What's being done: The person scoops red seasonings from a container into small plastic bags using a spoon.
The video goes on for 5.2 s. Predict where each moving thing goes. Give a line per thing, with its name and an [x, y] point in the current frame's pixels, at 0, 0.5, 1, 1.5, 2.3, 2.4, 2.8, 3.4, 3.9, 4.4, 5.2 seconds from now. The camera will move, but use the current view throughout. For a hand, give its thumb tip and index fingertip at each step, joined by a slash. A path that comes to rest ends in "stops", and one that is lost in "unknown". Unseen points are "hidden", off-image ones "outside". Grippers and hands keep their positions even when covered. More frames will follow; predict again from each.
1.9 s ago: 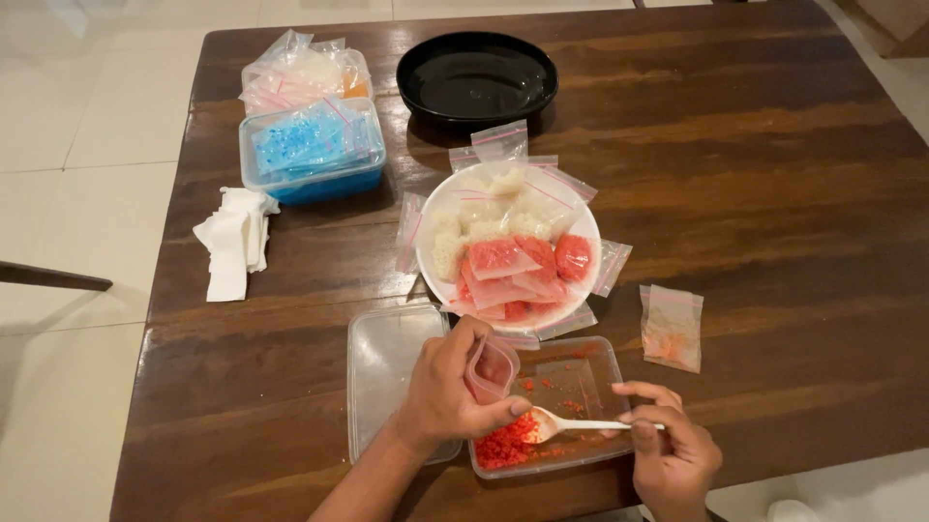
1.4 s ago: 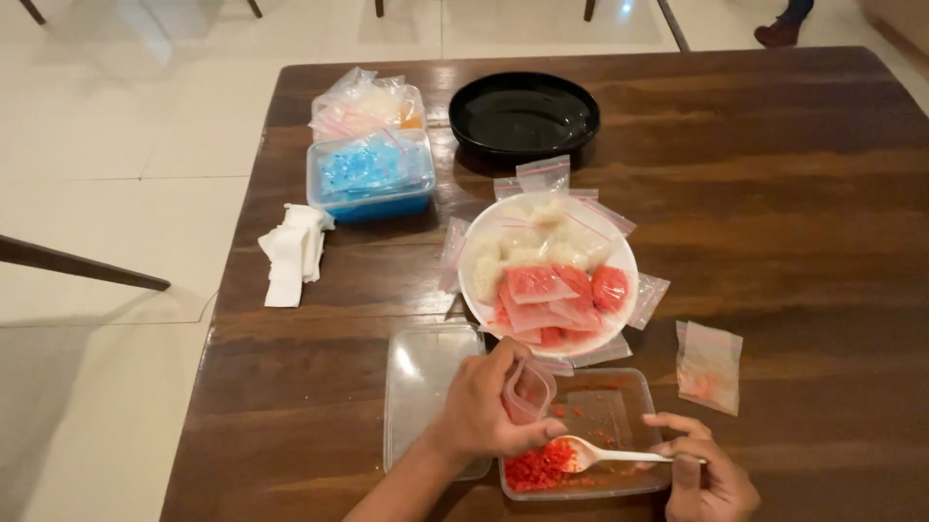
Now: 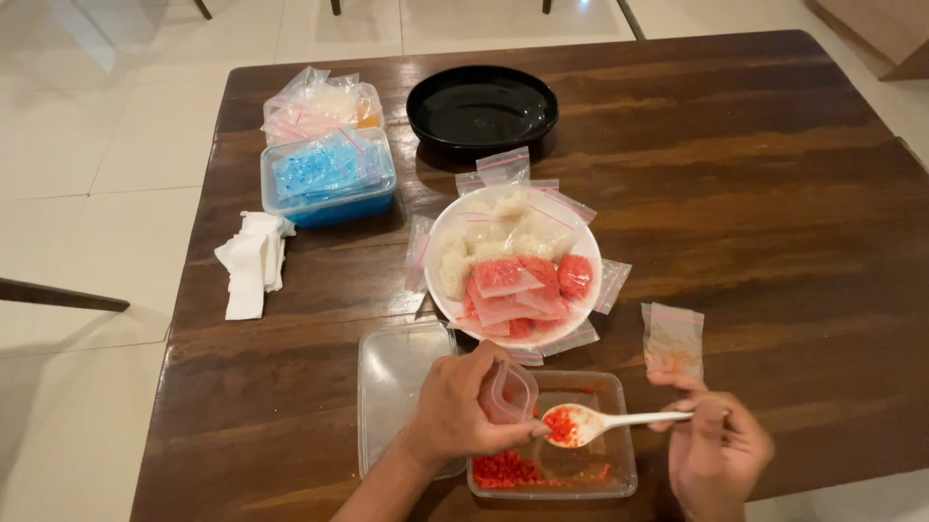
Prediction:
white plastic spoon: [613, 421] [570, 417] [532, 427] [562, 390] [574, 416] [578, 416] [586, 414] [586, 414] [585, 417] stops
small clear zip bag with red seasoning: [508, 394] [509, 404] [511, 403] [519, 419] stops
left hand: [547, 435]/[503, 378] [553, 446]/[515, 382] [550, 448]/[510, 386] [525, 402]/[542, 382] [536, 396]/[549, 386] [526, 401]/[547, 383] [530, 401]/[549, 386] [520, 399]/[544, 381] [528, 401]/[551, 392] [512, 404]/[549, 394] [553, 460]/[526, 407]
right hand: [705, 407]/[674, 416] [631, 448]/[641, 457] [553, 457]/[552, 442] [597, 369]/[588, 369] [612, 444]/[604, 433] [627, 441]/[612, 438] [635, 435]/[622, 431] [633, 458]/[623, 425] [660, 513]/[624, 437] [656, 447]/[634, 432] [644, 440]/[623, 435]

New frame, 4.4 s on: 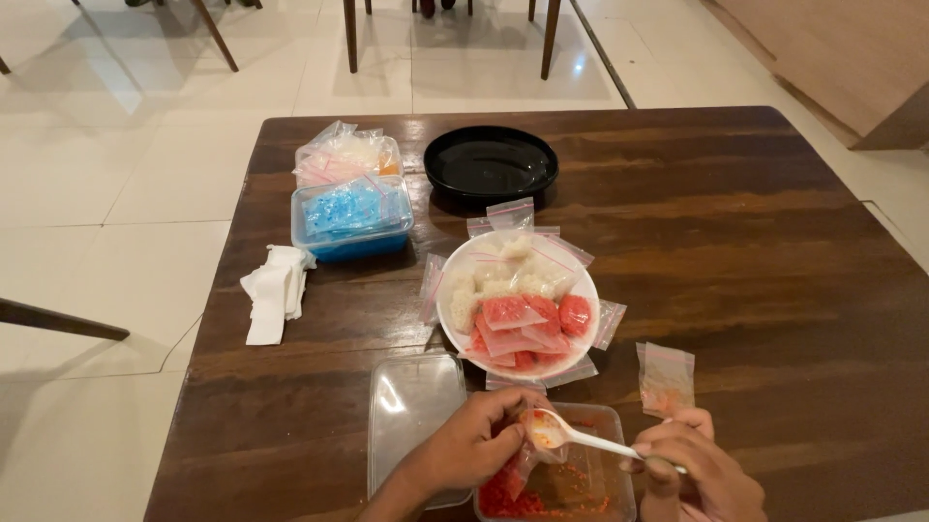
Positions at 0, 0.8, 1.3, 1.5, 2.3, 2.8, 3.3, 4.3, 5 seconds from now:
white plastic spoon: [592, 441] [587, 442] [628, 433] [628, 442] [554, 448] [568, 477] [581, 474] [580, 472] [575, 464]
small clear zip bag with red seasoning: [531, 448] [530, 446] [521, 430] [513, 421] [496, 405] [507, 416] stops
left hand: [519, 430]/[554, 421] [558, 483]/[532, 432] [548, 462]/[517, 420] [547, 462]/[504, 409] [533, 427]/[503, 407] [542, 440]/[517, 408] stops
right hand: [654, 464]/[633, 453] [643, 456]/[623, 457] [735, 435]/[709, 429] [715, 431]/[695, 432] [590, 476]/[574, 471] [602, 488]/[613, 514] [627, 502]/[610, 473] [628, 459]/[610, 459] [620, 445]/[602, 451]

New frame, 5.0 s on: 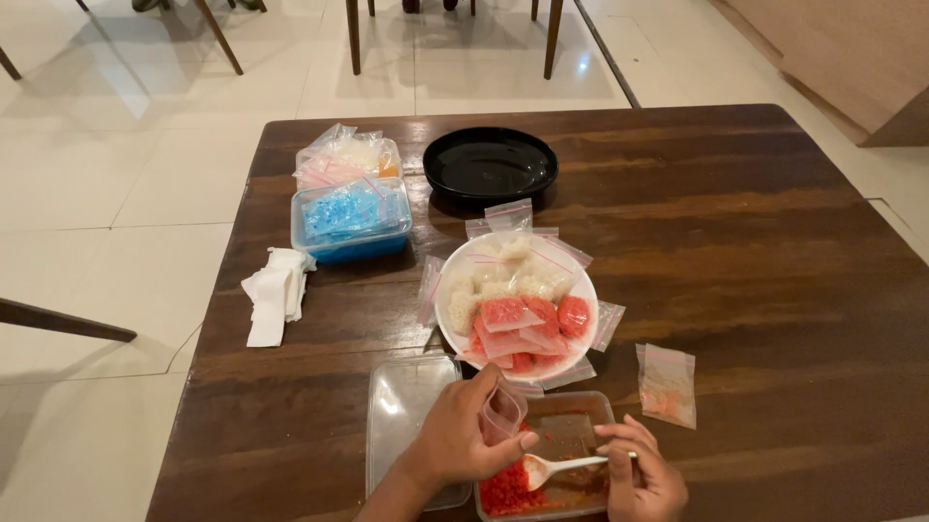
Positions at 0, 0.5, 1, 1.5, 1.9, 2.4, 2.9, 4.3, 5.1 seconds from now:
white plastic spoon: [572, 464] [569, 472] [567, 473] [564, 470] [607, 447] [592, 423] [537, 449] [594, 424] [612, 450]
small clear zip bag with red seasoning: [502, 413] [505, 417] [508, 419] [503, 417] [506, 415] [516, 427] [516, 429] [519, 427] [513, 422]
left hand: [536, 438]/[506, 406] [539, 441]/[503, 407] [544, 443]/[500, 410] [541, 442]/[499, 409] [547, 444]/[514, 397] [553, 458]/[501, 416] [537, 450]/[501, 424] [555, 452]/[507, 414] [552, 445]/[504, 416]
right hand: [617, 445]/[599, 451] [618, 450]/[601, 466] [618, 443]/[600, 463] [623, 442]/[605, 459] [689, 428]/[661, 437] [679, 427]/[650, 424] [570, 476]/[556, 461] [684, 436]/[649, 429] [644, 473]/[636, 458]

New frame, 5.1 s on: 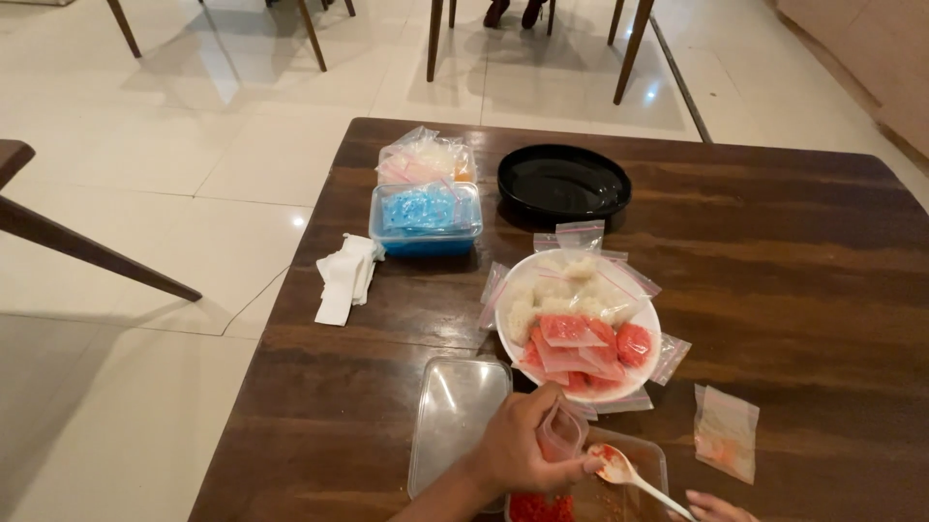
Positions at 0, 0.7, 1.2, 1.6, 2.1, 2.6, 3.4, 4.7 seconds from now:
white plastic spoon: [644, 486] [601, 517] [573, 496] [612, 500] [663, 480] [613, 480] [619, 447] [624, 466]
small clear zip bag with red seasoning: [562, 434] [561, 430] [563, 430] [559, 432] [563, 441] [571, 456] [572, 449] [570, 448]
left hand: [601, 464]/[552, 427] [601, 458]/[557, 426] [606, 453]/[559, 420] [598, 460]/[550, 429] [602, 481]/[551, 439] [598, 495]/[554, 440] [587, 442]/[602, 406] [581, 445]/[604, 412]
right hand: [676, 516]/[669, 499] outside [653, 505]/[628, 515] [685, 495]/[655, 506] [770, 489]/[733, 500] outside/[654, 505] [681, 440]/[657, 443] [680, 479]/[669, 459]

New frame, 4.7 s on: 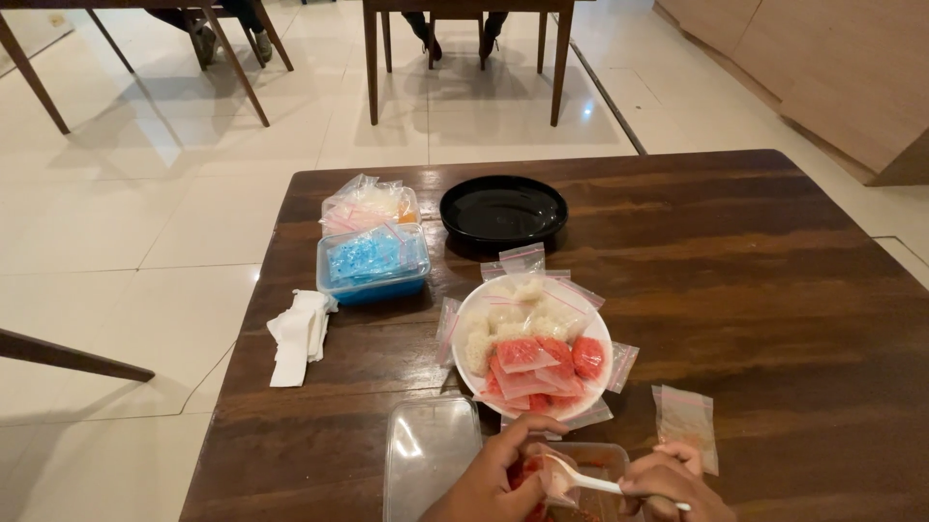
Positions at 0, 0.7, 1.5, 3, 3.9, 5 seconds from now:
white plastic spoon: [601, 484] [609, 484] [658, 487] outside outside [619, 482]
small clear zip bag with red seasoning: [541, 477] [544, 480] [537, 474] [515, 454] [524, 454] [540, 472]
left hand: [551, 472]/[569, 435] [553, 472]/[567, 435] [573, 512]/[533, 468] [552, 472]/[521, 439] [570, 480]/[522, 446] [594, 516]/[532, 466]
right hand: [653, 488]/[642, 469] [680, 496]/[643, 491] [744, 481]/[714, 487] outside [659, 500]/[633, 520] [704, 515]/[655, 498]

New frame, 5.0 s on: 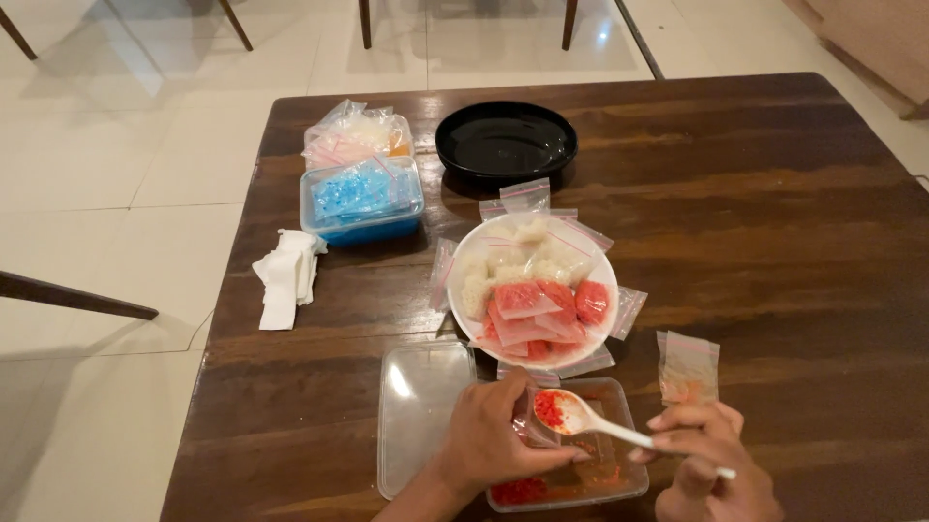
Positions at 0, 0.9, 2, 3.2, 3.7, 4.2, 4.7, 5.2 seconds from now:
white plastic spoon: [615, 431] [590, 424] [596, 423] [598, 423] [614, 432] [636, 434] [637, 441] [572, 440]
small clear zip bag with red seasoning: [534, 418] [549, 439] [553, 438] [546, 436] [549, 434] [540, 440] [508, 402] [497, 393]
left hand: [587, 461]/[526, 412] [581, 481]/[541, 429] [558, 440]/[576, 414] [551, 434]/[575, 407] [549, 420]/[571, 402] [577, 471]/[570, 403] [544, 428]/[517, 401] [526, 417]/[506, 396]
right hand: [703, 467]/[651, 446] [632, 422]/[626, 420] [650, 420]/[616, 429] [663, 437]/[621, 431] [697, 451]/[654, 443] [725, 447]/[682, 439] [733, 446]/[699, 445] [625, 490]/[598, 466]

